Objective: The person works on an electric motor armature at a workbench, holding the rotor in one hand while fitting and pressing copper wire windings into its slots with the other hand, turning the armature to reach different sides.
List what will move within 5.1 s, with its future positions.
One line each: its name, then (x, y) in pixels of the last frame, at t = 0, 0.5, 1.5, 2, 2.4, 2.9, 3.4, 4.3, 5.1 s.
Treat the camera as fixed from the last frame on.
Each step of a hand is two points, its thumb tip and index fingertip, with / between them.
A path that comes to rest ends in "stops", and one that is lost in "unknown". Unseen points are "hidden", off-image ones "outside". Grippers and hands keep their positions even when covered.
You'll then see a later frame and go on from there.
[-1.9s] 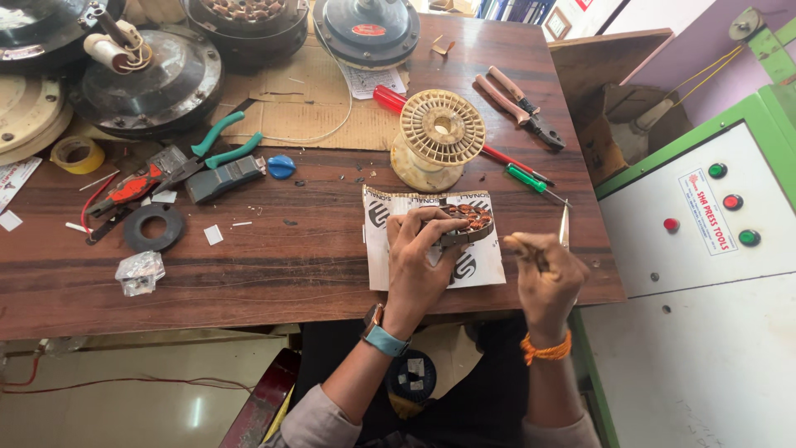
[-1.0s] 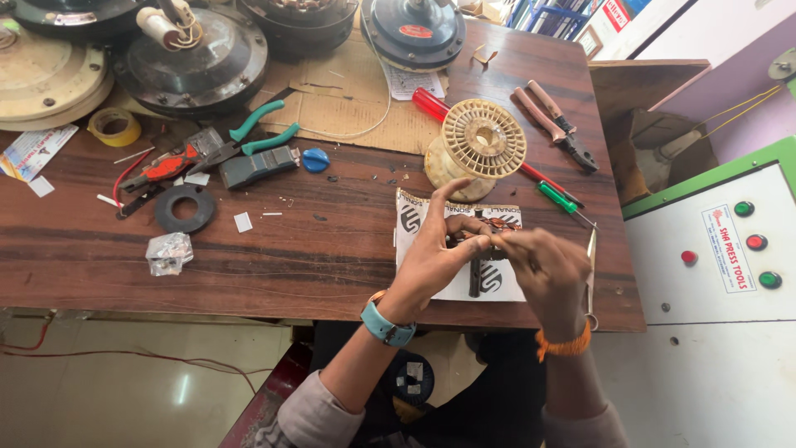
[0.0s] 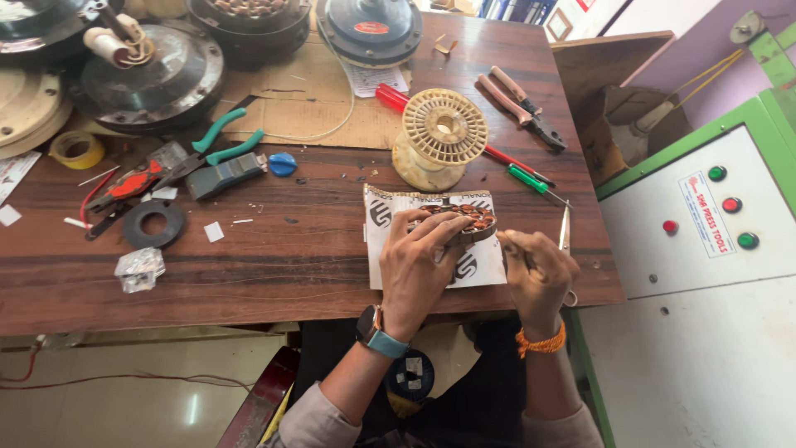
left hand: (464, 245)/(467, 217) (467, 254)/(425, 174) (464, 253)/(466, 220) (463, 248)/(467, 219) (453, 231)/(428, 176) (461, 235)/(468, 218) (470, 255)/(470, 217) (461, 235)/(430, 172) (465, 253)/(465, 208)
right hand: (506, 235)/(509, 233) (472, 200)/(472, 196) (467, 277)/(468, 273) (495, 223)/(497, 215) (463, 206)/(466, 197) (469, 258)/(472, 251) (469, 270)/(471, 267) (471, 210)/(468, 199) (465, 272)/(468, 273)

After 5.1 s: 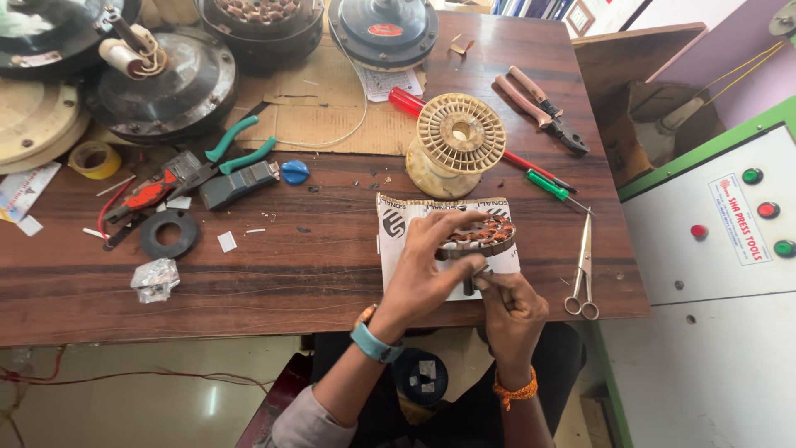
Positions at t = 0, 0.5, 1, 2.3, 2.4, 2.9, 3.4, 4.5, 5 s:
left hand: (480, 262)/(480, 216) (475, 256)/(482, 227) (481, 258)/(488, 226) (472, 243)/(469, 190) (475, 239)/(483, 210) (472, 258)/(475, 228) (477, 255)/(479, 226) (469, 234)/(478, 214) (475, 263)/(476, 226)
right hand: (479, 279)/(483, 280) (517, 244)/(522, 237) (519, 231)/(517, 224) (490, 248)/(495, 241) (487, 262)/(491, 256) (479, 277)/(480, 274) (508, 235)/(510, 231) (480, 262)/(486, 261) (464, 276)/(465, 271)

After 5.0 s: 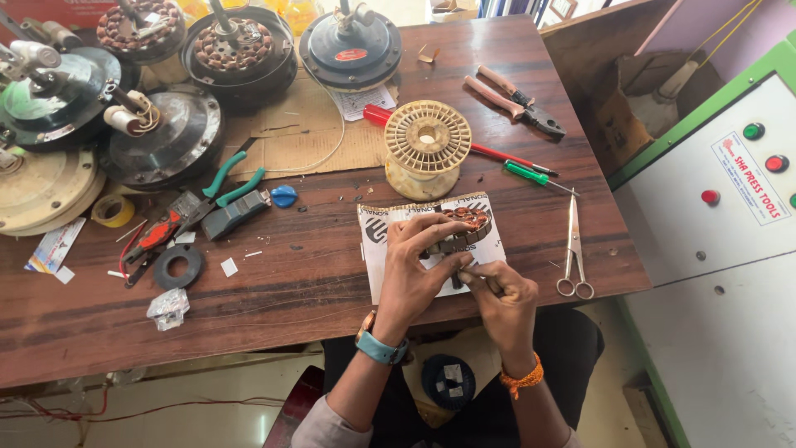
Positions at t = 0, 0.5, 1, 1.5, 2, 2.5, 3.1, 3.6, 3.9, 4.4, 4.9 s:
left hand: (470, 260)/(465, 224) (461, 260)/(461, 229) (465, 252)/(465, 225) (468, 256)/(469, 226) (443, 233)/(425, 188) (455, 239)/(436, 185) (449, 234)/(445, 210) (479, 249)/(476, 223) (480, 247)/(474, 223) (452, 227)/(426, 182) (460, 234)/(460, 204)
right hand: (466, 274)/(467, 270) (473, 283)/(471, 274) (501, 226)/(506, 219) (505, 227)/(512, 218) (466, 217)/(470, 206) (463, 238)/(464, 225) (467, 261)/(469, 256) (510, 242)/(514, 237) (498, 224)/(499, 215) (454, 210)/(453, 201) (478, 260)/(482, 257)

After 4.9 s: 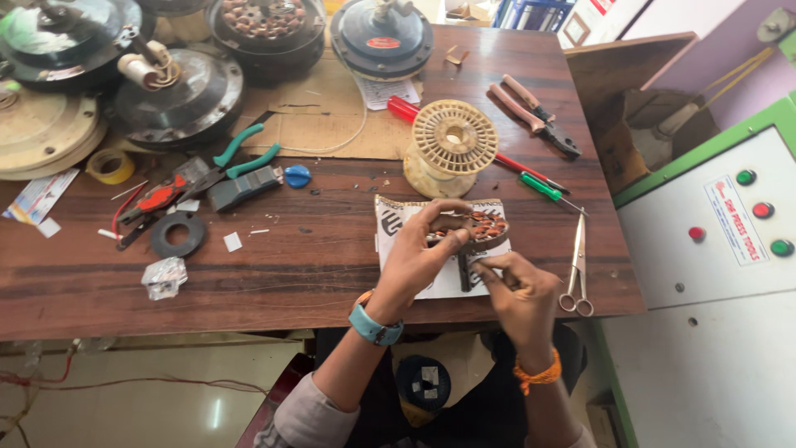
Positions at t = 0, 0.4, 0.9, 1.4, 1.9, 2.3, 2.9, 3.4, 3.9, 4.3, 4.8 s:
left hand: (466, 236)/(469, 207) (475, 258)/(472, 225) (475, 253)/(479, 221) (465, 232)/(443, 178) (466, 238)/(465, 213) (482, 251)/(489, 227) (458, 227)/(427, 177) (470, 238)/(463, 191) (471, 261)/(473, 223) (469, 254)/(473, 222) (460, 229)/(433, 183)
right hand: (479, 265)/(483, 262) (486, 272)/(489, 270) (490, 224)/(496, 220) (465, 217)/(471, 208) (468, 280)/(469, 279) (513, 254)/(517, 251) (471, 211)/(471, 203) (489, 253)/(497, 254) (464, 296)/(463, 298) (502, 239)/(507, 238) (462, 212)/(460, 205)

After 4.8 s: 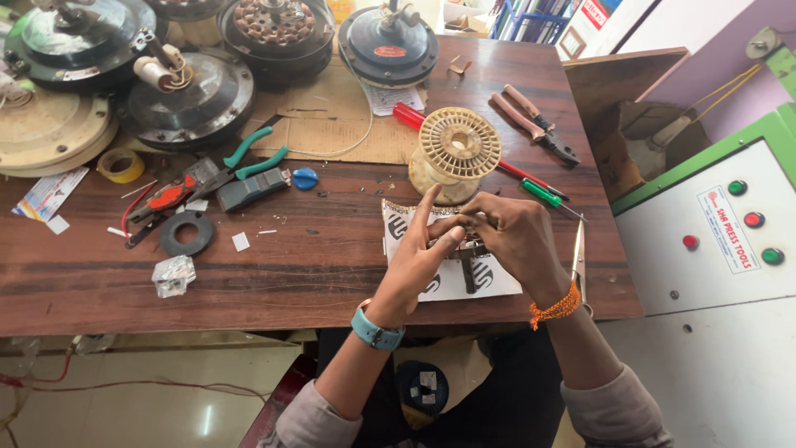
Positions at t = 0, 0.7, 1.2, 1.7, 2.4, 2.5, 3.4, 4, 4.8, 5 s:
left hand: (462, 232)/(436, 187) (480, 270)/(468, 222) (474, 259)/(477, 227) (486, 258)/(486, 229) (476, 241)/(467, 195) (475, 241)/(475, 210) (482, 257)/(483, 226) (468, 239)/(447, 181) (483, 254)/(490, 229) (480, 255)/(487, 228)
right hand: (465, 216)/(463, 209) (469, 288)/(471, 285) (502, 246)/(506, 245) (506, 227)/(506, 223) (484, 258)/(489, 254) (477, 270)/(478, 266) (500, 229)/(501, 224) (477, 233)/(480, 225) (508, 267)/(513, 260) (516, 242)/(517, 236)

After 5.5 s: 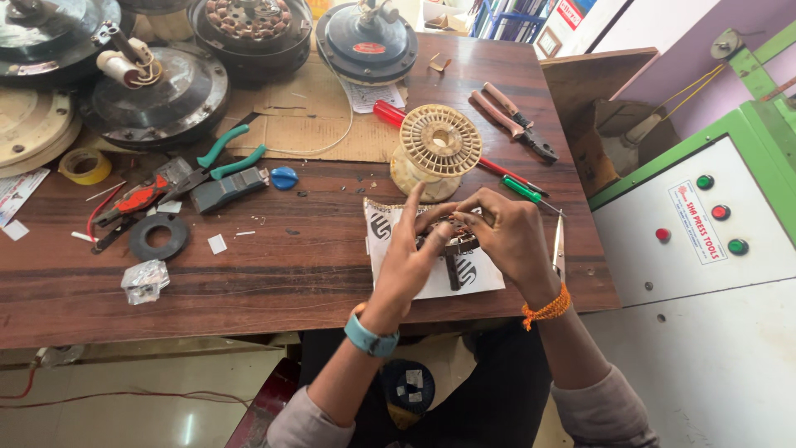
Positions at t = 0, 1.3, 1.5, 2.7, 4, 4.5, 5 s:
left hand: (451, 227)/(424, 182) (467, 252)/(473, 225) (468, 251)/(475, 225) (447, 237)/(449, 219) (466, 263)/(446, 229) (449, 255)/(453, 229) (471, 264)/(464, 225)
right hand: (463, 214)/(462, 207) (493, 252)/(499, 250) (495, 236)/(500, 232) (451, 268)/(452, 262) (463, 266)/(457, 259) (489, 243)/(495, 237) (477, 221)/(482, 217)

